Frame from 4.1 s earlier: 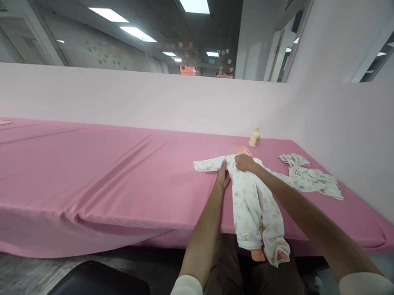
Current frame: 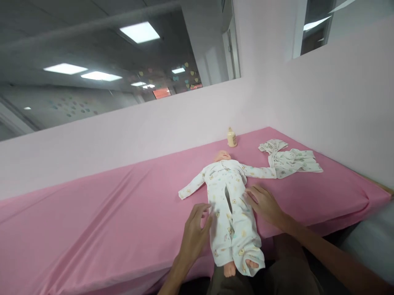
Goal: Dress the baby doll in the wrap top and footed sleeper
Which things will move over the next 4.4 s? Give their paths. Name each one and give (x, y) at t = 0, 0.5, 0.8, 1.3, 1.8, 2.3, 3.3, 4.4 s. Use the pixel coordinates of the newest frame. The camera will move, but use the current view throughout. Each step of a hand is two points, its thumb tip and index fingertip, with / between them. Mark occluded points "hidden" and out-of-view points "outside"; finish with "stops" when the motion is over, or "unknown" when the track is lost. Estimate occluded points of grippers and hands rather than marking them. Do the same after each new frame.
white printed long-sleeved baby top: (225, 170) (223, 169) (223, 169) (224, 176) (223, 177) (225, 181) (225, 185) (221, 181)
left hand: (211, 212)/(212, 206) (213, 172)/(210, 170) (213, 171)/(208, 169) (209, 201)/(213, 201) (220, 194)/(223, 193) (210, 196)/(208, 189) (200, 207)/(205, 203) (217, 214)/(223, 217)
right hand: (247, 195)/(245, 197) (235, 169)/(235, 170) (239, 166)/(237, 168) (243, 192)/(238, 193) (232, 195)/(226, 199) (251, 191)/(248, 193) (250, 201)/(252, 208) (227, 205)/(229, 212)

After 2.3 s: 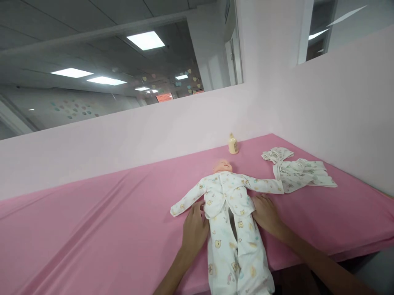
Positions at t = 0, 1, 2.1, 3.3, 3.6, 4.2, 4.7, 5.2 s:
white printed long-sleeved baby top: (226, 195) (226, 200) (222, 198) (227, 204) (226, 203) (227, 201) stops
left hand: (208, 213)/(206, 204) (196, 227)/(202, 220) (216, 241)/(223, 245) (215, 180)/(218, 182) (217, 176)/(218, 179) (213, 175)/(213, 178) (215, 183)/(213, 185) (217, 181)/(214, 185)
right hand: (256, 207)/(252, 210) (255, 220)/(257, 229) (228, 228)/(231, 236) unknown

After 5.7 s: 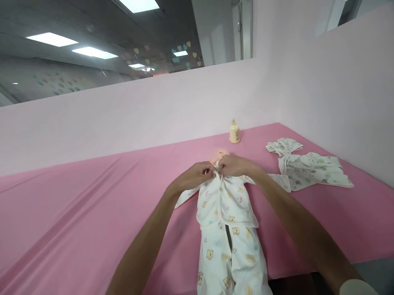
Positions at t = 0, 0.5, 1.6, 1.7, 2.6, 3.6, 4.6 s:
left hand: (216, 174)/(214, 177) (209, 192)/(211, 193) (212, 192)/(212, 195) (212, 190)/(212, 194) (216, 183)/(213, 188) (215, 185)/(216, 187) (214, 186)/(215, 188)
right hand: (226, 174)/(227, 175) (219, 192)/(224, 191) (221, 187)/(224, 189) (222, 187)/(224, 186) (225, 185)/(228, 180) (222, 186)/(226, 182) (222, 188)/(223, 187)

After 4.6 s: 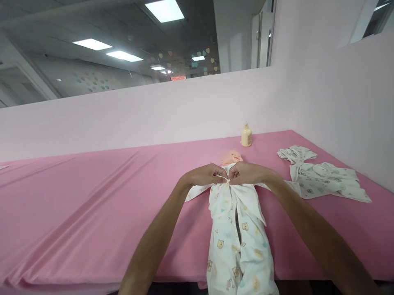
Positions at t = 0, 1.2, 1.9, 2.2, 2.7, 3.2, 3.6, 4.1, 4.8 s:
baby doll with white cloth body: (236, 202) (236, 202) (236, 202) (235, 194) (238, 189) (239, 194) (239, 195) (239, 196) (238, 187)
white printed long-sleeved baby top: (234, 191) (250, 183) (205, 194) (204, 198) (209, 198) (209, 202) (210, 198) (199, 201) (267, 187)
left hand: (227, 182)/(227, 185) (204, 177)/(198, 184) (199, 178)/(195, 185) (196, 183)/(192, 188) (189, 193)/(185, 196) (191, 192)/(190, 196) (191, 193)/(188, 195) (183, 185)/(185, 184) (253, 174)/(257, 173)
right hand: (234, 185)/(235, 184) (259, 172)/(262, 174) (233, 169)/(232, 168) (213, 192)/(205, 181) (220, 178)/(215, 171) (201, 188)/(199, 188) (199, 183)/(197, 180) (206, 181)/(206, 176) (290, 178)/(288, 182)

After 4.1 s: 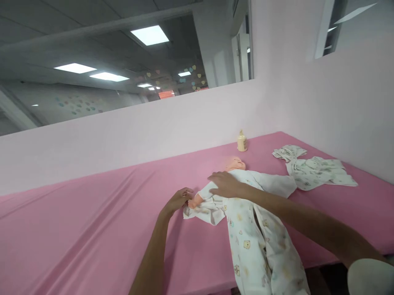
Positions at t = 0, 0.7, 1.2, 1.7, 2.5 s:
baby doll with white cloth body: (247, 198) (240, 191) (237, 193) (238, 196) (240, 193)
white printed long-sleeved baby top: (208, 211) (270, 186) (275, 184) (272, 191) (277, 191)
left hand: (191, 197)/(193, 195) (256, 176)/(259, 174) (253, 178)/(258, 173) (269, 184)/(273, 181) (272, 185)/(271, 179)
right hand: (214, 189)/(213, 184) (290, 175)/(288, 179) (324, 164)/(317, 165) (274, 181)/(276, 177) (290, 178)/(286, 177)

